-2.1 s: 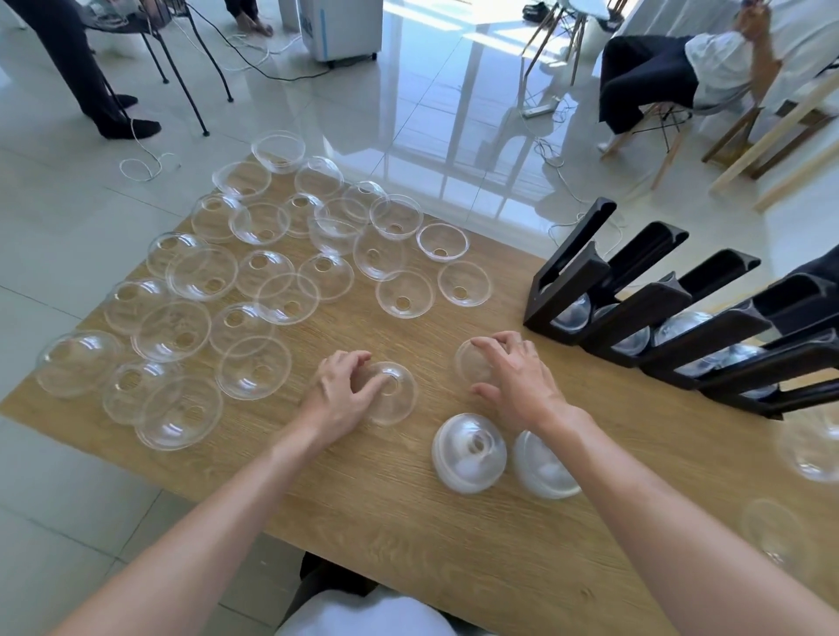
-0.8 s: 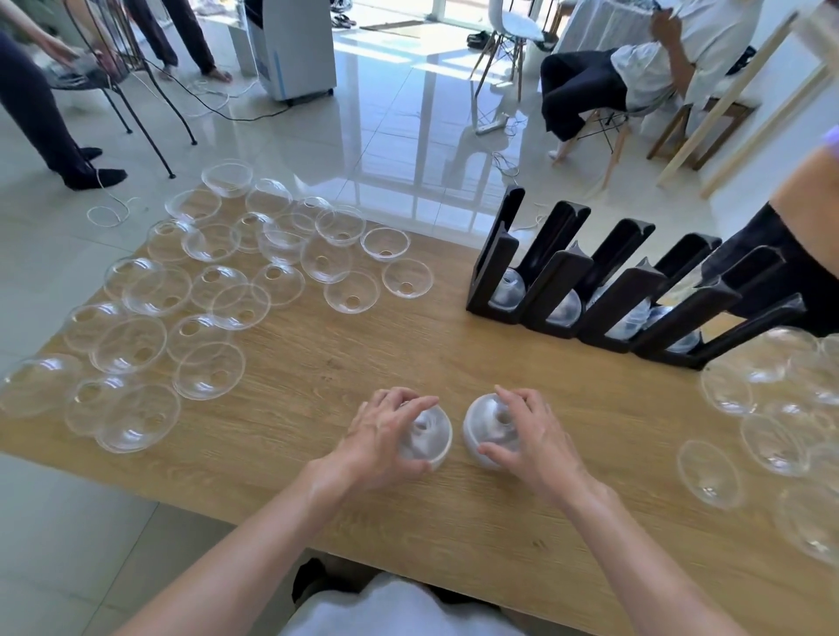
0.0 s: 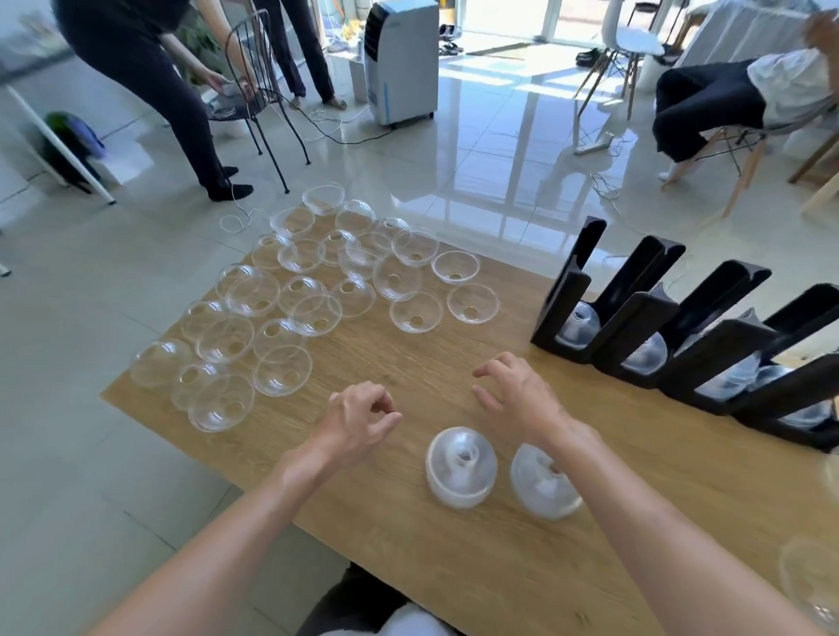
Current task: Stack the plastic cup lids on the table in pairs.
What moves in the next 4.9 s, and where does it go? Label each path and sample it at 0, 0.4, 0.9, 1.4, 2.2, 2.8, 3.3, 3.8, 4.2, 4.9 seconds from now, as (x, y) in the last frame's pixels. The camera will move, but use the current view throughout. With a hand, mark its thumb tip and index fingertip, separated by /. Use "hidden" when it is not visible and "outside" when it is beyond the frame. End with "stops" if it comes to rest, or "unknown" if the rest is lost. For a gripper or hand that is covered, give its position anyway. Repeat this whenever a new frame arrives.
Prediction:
stack of clear dome lids: (461, 466) (461, 466) (461, 466) (461, 466) (461, 466) (461, 466) (461, 466) (463, 468) (446, 422) (442, 415)
stack of clear dome lids: (547, 479) (547, 479) (547, 479) (547, 479) (547, 479) (547, 479) (543, 480) (543, 481) (522, 436) (516, 430)
clear dome lid: (416, 312) (416, 312) (413, 311) (404, 343) (407, 375) (437, 390) (471, 426) (464, 463) hidden hidden
clear dome lid: (472, 303) (472, 303) (472, 303) (469, 341) (471, 371) (549, 413) (544, 472) hidden hidden hidden
left hand: (397, 414)/(390, 416) (399, 356)/(401, 350) (408, 350)/(412, 338) (392, 334)/(395, 327) (405, 395)/(412, 345) (440, 413)/(438, 356) (474, 459)/(481, 389) (462, 512)/(479, 429) (447, 466)/(452, 385) (421, 356)/(429, 355)
right hand: (475, 384)/(476, 370) (474, 345)/(475, 327) (469, 355)/(463, 329) (491, 337)/(491, 325) (455, 390)/(466, 345) (535, 436)/(560, 377) (519, 493)/(543, 432) (517, 517)/(562, 434) (495, 466)/(544, 395) (483, 384)/(495, 358)

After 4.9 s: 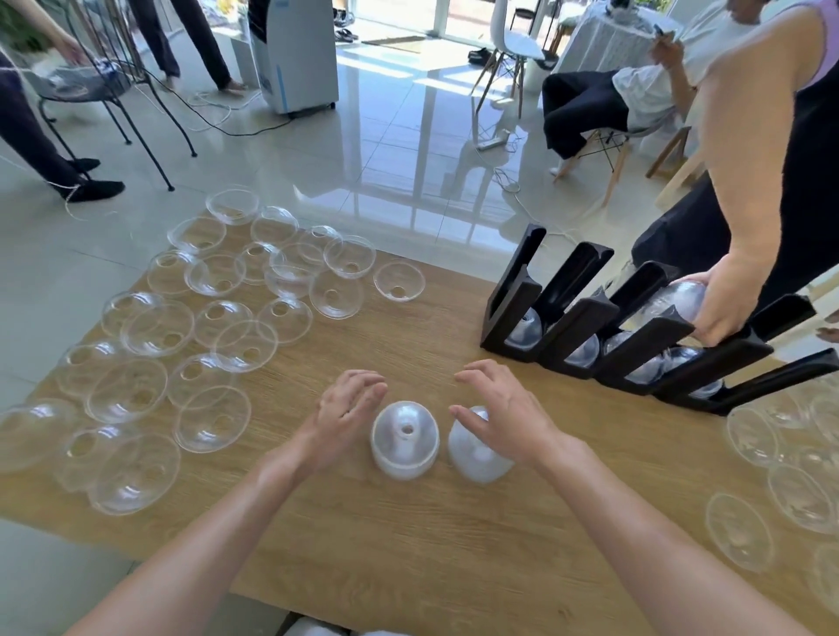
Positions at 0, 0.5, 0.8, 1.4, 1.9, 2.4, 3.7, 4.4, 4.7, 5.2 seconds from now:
stack of clear dome lids: (405, 439) (405, 439) (405, 439) (405, 439) (405, 439) (405, 439) (405, 439) (390, 448) (381, 474) (384, 486)
stack of clear dome lids: (480, 445) (480, 445) (480, 445) (480, 445) (480, 445) (480, 445) (479, 449) (471, 439) (440, 414) (432, 413)
clear dome lid: (337, 292) (337, 292) (339, 293) (355, 290) (357, 370) (354, 385) (406, 419) hidden hidden hidden
clear dome lid: (400, 281) (400, 281) (398, 279) (410, 286) (425, 367) (422, 370) (480, 442) hidden hidden hidden
left hand: (384, 386)/(389, 381) (333, 335)/(333, 330) (316, 310)/(333, 310) (345, 302)/(351, 312) (340, 354)/(339, 350) (355, 403)/(356, 351) (416, 448)/(405, 375) (398, 471)/(395, 405) (398, 503)/(378, 432) (387, 506)/(350, 452)
right hand: (452, 406)/(457, 375) (406, 327)/(406, 306) (407, 301)/(401, 283) (410, 293)/(409, 296) (445, 348)/(433, 351) (409, 382)/(415, 338) (464, 462)/(476, 399) (456, 475)/(485, 394) (433, 454)/(456, 379) (419, 431)/(422, 384)

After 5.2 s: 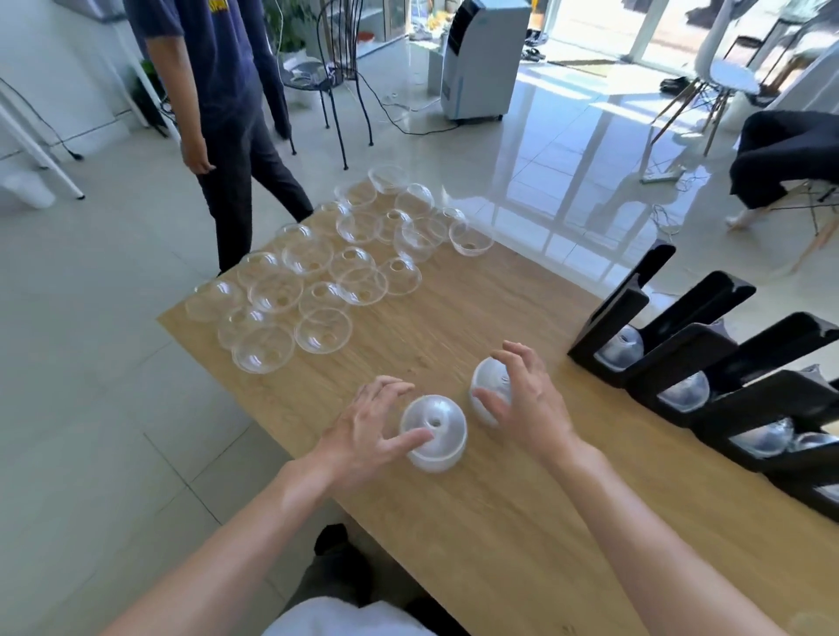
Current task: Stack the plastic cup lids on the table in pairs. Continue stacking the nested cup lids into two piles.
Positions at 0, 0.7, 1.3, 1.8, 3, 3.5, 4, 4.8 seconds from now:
stack of clear dome lids: (434, 431) (434, 431) (434, 431) (434, 431) (434, 431) (436, 436) (401, 408) (343, 380)
stack of clear dome lids: (497, 391) (502, 390) (502, 390) (502, 390) (502, 390) (495, 387) (463, 364) (395, 331)
clear dome lid: (264, 348) (264, 348) (259, 350) (276, 380) (412, 391) (427, 424) hidden hidden
clear dome lid: (323, 329) (323, 329) (331, 331) (365, 362) (504, 357) (496, 378) hidden hidden
left hand: (430, 433)/(415, 385) (270, 393)/(264, 366) (256, 356)/(263, 346) (265, 358)/(271, 344) (404, 428)/(412, 364) (428, 461)/(445, 397) (393, 431)/(403, 370) (322, 374)/(323, 334)
right hand: (478, 393)/(496, 356) (332, 366)/(336, 342) (345, 340)/(335, 330) (378, 349)/(392, 344) (474, 374)/(526, 331) (467, 395)/(511, 350) (436, 374)/(473, 332) (371, 322)/(404, 284)

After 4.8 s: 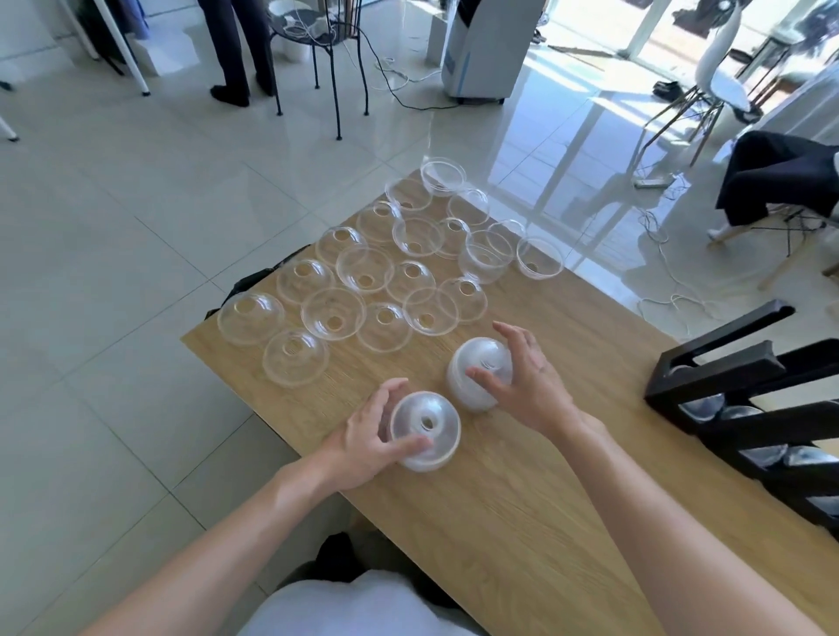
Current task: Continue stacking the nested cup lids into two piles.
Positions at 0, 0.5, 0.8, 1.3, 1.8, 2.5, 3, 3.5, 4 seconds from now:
clear dome lid: (384, 327) (384, 327) (386, 327) (394, 331) (433, 378) (433, 429) hidden hidden hidden
clear dome lid: (430, 311) (430, 311) (427, 305) (491, 303) (491, 362) (482, 366) hidden hidden hidden
left hand: (431, 442)/(411, 380) (385, 358)/(378, 340) (389, 349)/(385, 304) (395, 356)/(398, 311) (430, 427)/(441, 351) (438, 469)/(446, 394) (443, 470)/(449, 395) (392, 393)/(387, 361) (315, 373)/(302, 322)
right hand: (470, 370)/(498, 323) (428, 335)/(430, 313) (429, 322)/(429, 321) (521, 299)/(510, 301) (524, 353)/(514, 354) (470, 391)/(481, 333) (474, 392)/(481, 333) (441, 349)/(445, 315) (348, 349)/(341, 328)

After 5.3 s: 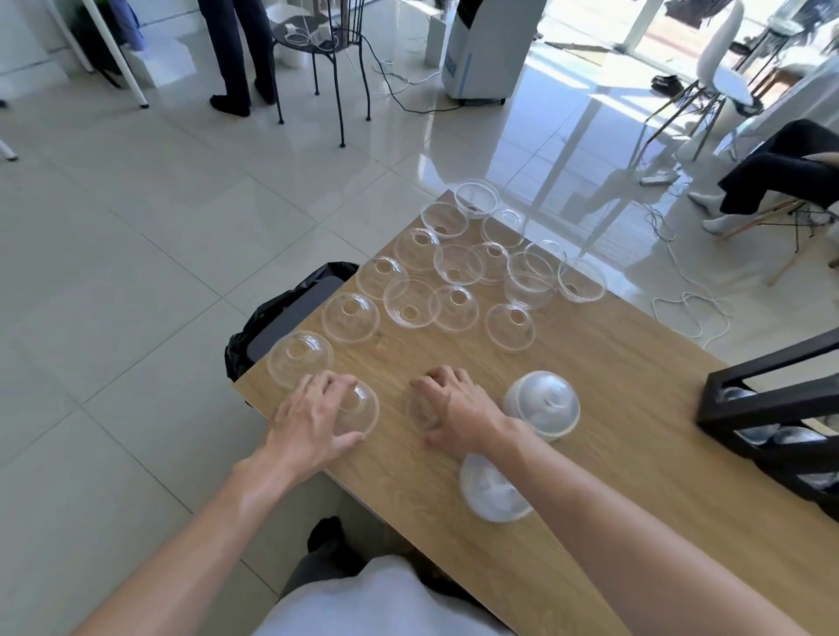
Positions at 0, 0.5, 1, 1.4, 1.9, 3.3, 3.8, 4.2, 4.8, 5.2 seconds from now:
clear dome lid: (349, 408) (405, 400) (481, 434) (506, 477) hidden hidden hidden hidden hidden hidden
clear dome lid: (430, 403) (543, 357) (544, 402) hidden hidden hidden hidden hidden hidden hidden
left hand: (367, 429)/(354, 374) (422, 430)/(413, 371) (498, 476)/(497, 403) (527, 523)/(529, 443) (523, 521)/(523, 446) (522, 523)/(522, 441) (498, 457)/(485, 416) (372, 402)/(366, 383) (308, 371)/(308, 358) (377, 375)/(350, 385)
right hand: (424, 440)/(415, 377) (521, 388)/(540, 320) (529, 432)/(545, 364) (543, 434)/(559, 364) (546, 434)/(552, 363) (545, 428)/(565, 366) (533, 404)/(543, 357) (429, 371)/(428, 356) (389, 348)/(388, 340) (486, 356)/(486, 356)

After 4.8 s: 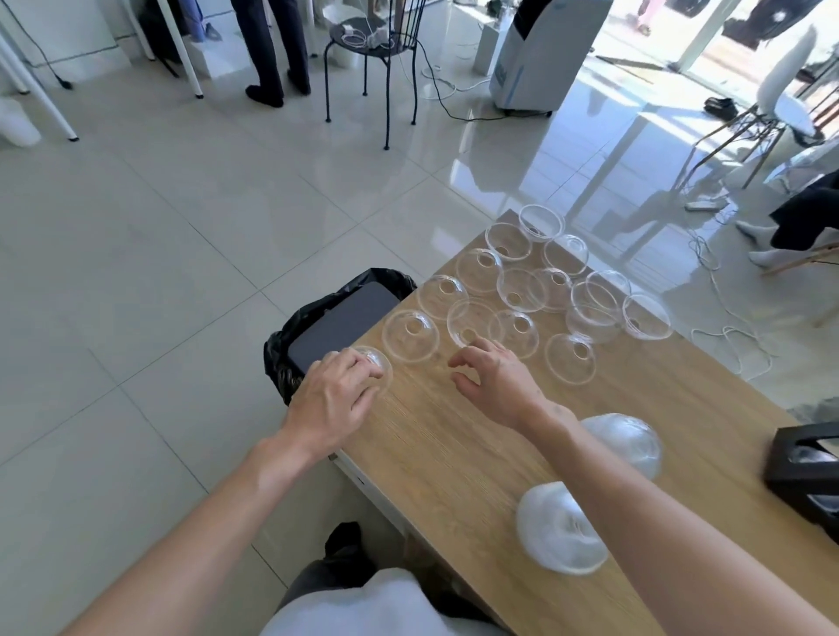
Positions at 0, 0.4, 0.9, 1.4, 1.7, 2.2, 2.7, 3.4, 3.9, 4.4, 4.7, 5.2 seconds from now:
stack of clear dome lids: (620, 450) (620, 450) (620, 450) (625, 455) (621, 452) (610, 451) (599, 448) (585, 452) stops
clear dome lid: (362, 371) (362, 371) (362, 371) (362, 371) (362, 371) (362, 371) (362, 371) (362, 371) (364, 372) (364, 374) (393, 361) (539, 454)
clear dome lid: (410, 336) (410, 336) (410, 336) (410, 336) (410, 336) (410, 336) (410, 336) (410, 336) (410, 336) (413, 342) (480, 328) (623, 415)
left hand: (375, 393)/(376, 380) (445, 404)/(417, 412) (538, 455)/(532, 435) (568, 438)/(561, 430) (612, 426)/(587, 423) (629, 427)/(597, 430) (626, 421)/(593, 427) (474, 371)/(456, 386) (391, 387)/(371, 334) (383, 400)/(367, 336) (411, 389)/(384, 329) (570, 499)/(542, 409)
right hand: (455, 376)/(453, 366) (557, 394)/(556, 394) (648, 457)/(666, 425) (639, 504)/(660, 434) (632, 495)/(659, 422) (611, 487)/(635, 419) (613, 484)/(636, 415) (521, 374)/(518, 349) (424, 350)/(407, 306) (417, 366)/(403, 319) (468, 354)/(477, 286) (620, 450)/(638, 381)

